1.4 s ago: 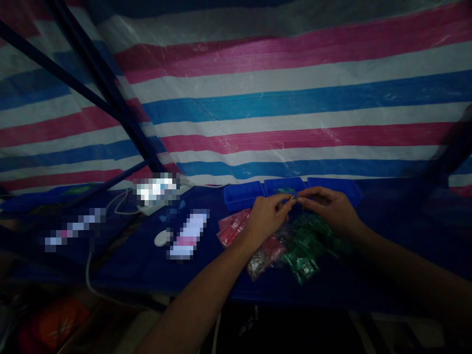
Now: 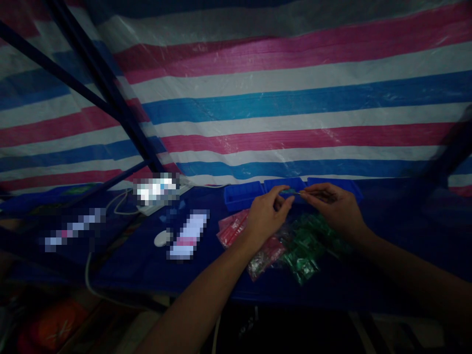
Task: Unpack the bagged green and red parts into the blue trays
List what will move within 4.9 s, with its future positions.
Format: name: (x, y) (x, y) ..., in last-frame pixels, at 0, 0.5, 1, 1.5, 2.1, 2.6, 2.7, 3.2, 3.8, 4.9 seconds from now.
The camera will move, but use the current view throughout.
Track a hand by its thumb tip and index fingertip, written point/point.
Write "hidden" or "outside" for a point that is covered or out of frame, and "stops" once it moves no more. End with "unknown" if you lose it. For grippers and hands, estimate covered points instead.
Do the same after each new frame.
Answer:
small clear parts bag: (296, 195) (292, 193) (293, 196) (293, 193) (295, 197) (296, 198) (297, 197) (319, 177) hidden hidden
left hand: (295, 201)/(294, 189) (290, 196)/(295, 192) (290, 200)/(296, 196) (295, 197)/(300, 196) (296, 202)/(300, 204) (297, 198)/(294, 198) (297, 200)/(293, 197) (299, 223)/(291, 212) (284, 213)/(289, 205) (298, 212)/(303, 197)
right hand: (305, 198)/(306, 192) (302, 201)/(301, 193) (304, 199)/(297, 191) (304, 201)/(299, 204) (300, 203)/(299, 194) (297, 205)/(298, 194) (299, 203)/(300, 194) (322, 179)/(328, 177) (321, 186)/(321, 187) (303, 208)/(304, 208)

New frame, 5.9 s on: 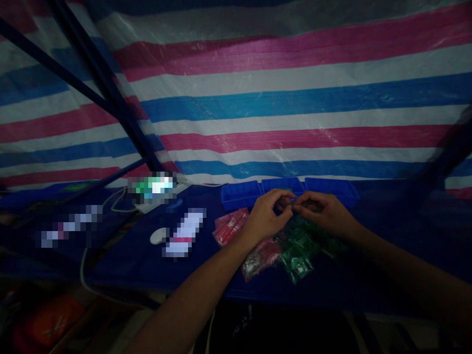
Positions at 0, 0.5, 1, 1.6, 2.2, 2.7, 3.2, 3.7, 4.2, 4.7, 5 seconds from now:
left hand: (290, 208)/(296, 198) (290, 207)/(296, 201) (291, 201)/(290, 191) (294, 207)/(290, 192) (295, 211)/(292, 194) (295, 214)/(295, 196) (288, 208)/(292, 197) (291, 207)/(290, 193) (294, 208)/(293, 193) (291, 203)/(285, 188) (294, 206)/(289, 189)
right hand: (296, 209)/(296, 209) (295, 212)/(295, 211) (296, 206)/(294, 204) (297, 203)/(296, 199) (298, 204)/(296, 198) (296, 208)/(297, 204) (294, 208)/(293, 204) (298, 201)/(298, 196) stops

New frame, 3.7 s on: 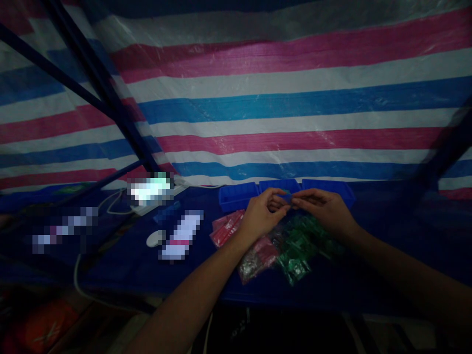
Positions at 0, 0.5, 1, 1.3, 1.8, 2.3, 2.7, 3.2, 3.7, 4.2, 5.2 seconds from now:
left hand: (288, 208)/(288, 195) (291, 210)/(290, 195) (289, 205)/(282, 190) (292, 207)/(286, 191) (294, 213)/(291, 195) (293, 209)/(289, 194) (292, 211)/(286, 186) (285, 211)/(286, 207) (280, 211)/(281, 210) (279, 210)/(279, 210) (283, 206)/(284, 204)
right hand: (296, 203)/(295, 198) (296, 201)/(297, 198) (296, 202)/(295, 197) (297, 200)/(295, 196) (297, 201)/(296, 195) (296, 203)/(297, 197) (298, 200)/(298, 194) (310, 199)/(307, 195) (290, 238)/(281, 228) (288, 233)/(286, 231) (287, 229)/(278, 225)

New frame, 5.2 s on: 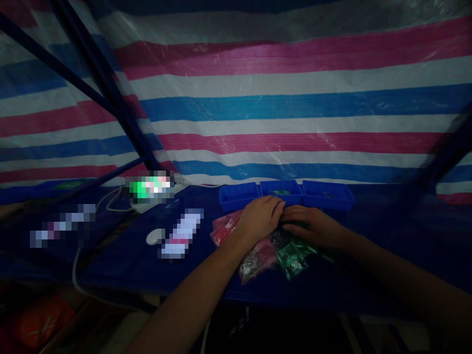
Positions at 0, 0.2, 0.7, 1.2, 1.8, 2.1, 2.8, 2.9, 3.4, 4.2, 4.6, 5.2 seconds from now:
left hand: (283, 206)/(284, 205) (290, 211)/(294, 202) (288, 209)/(293, 195) (289, 214)/(296, 197) (288, 210)/(292, 196) (289, 209)/(293, 198) (288, 208)/(290, 205) (288, 207)/(289, 207) (291, 207)/(290, 207) (294, 209)/(295, 207) (288, 209)/(294, 203) (290, 211)/(297, 207)
right hand: (287, 229)/(279, 225) (291, 216)/(289, 212) (292, 212)/(298, 203) (292, 217)/(295, 204) (293, 212)/(294, 201) (292, 213)/(292, 203) (294, 209)/(295, 199) (295, 209)/(296, 200) (296, 209)/(296, 198) (293, 215)/(287, 204) (295, 211)/(292, 202) (297, 210)/(290, 207)

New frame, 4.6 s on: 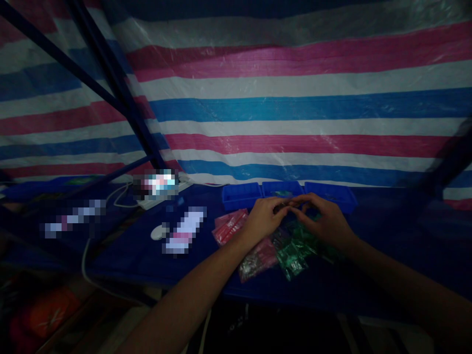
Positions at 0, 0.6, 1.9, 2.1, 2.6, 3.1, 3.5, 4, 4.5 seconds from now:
small clear parts bag: (288, 206) (288, 207) (290, 205) (291, 202) (291, 205) (320, 182) hidden hidden hidden
left hand: (289, 209)/(295, 203) (292, 211)/(298, 207) (292, 212)/(291, 190) (291, 208)/(287, 186) (293, 206)/(287, 186) (298, 227)/(291, 215) (304, 238)/(298, 215) (289, 226)/(295, 217) (285, 224)/(294, 218)
right hand: (296, 211)/(293, 202) (298, 210)/(291, 207) (296, 209)/(295, 196) (297, 206)/(298, 196) (293, 212)/(294, 202) (323, 184)/(326, 176) (317, 192)/(318, 187) (304, 202)/(302, 198) (302, 204)/(300, 197)

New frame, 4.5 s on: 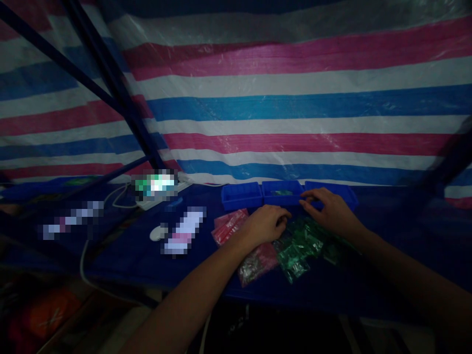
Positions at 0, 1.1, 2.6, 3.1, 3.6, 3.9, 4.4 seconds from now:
red plastic parts bag: (257, 263) (257, 263) (257, 263) (251, 259) (256, 253) (271, 223) (291, 206)
left hand: (286, 224)/(294, 218) (289, 230)/(299, 219) (274, 212)/(283, 208) (263, 207)/(269, 204) (271, 203)/(275, 203) (266, 190)/(280, 196) (290, 197)/(291, 195)
right hand: (303, 203)/(301, 197) (302, 204)/(300, 199) (290, 226)/(287, 222) (274, 284)/(257, 266) (274, 260)/(262, 257) (286, 219)/(279, 218) (298, 201)/(295, 198)

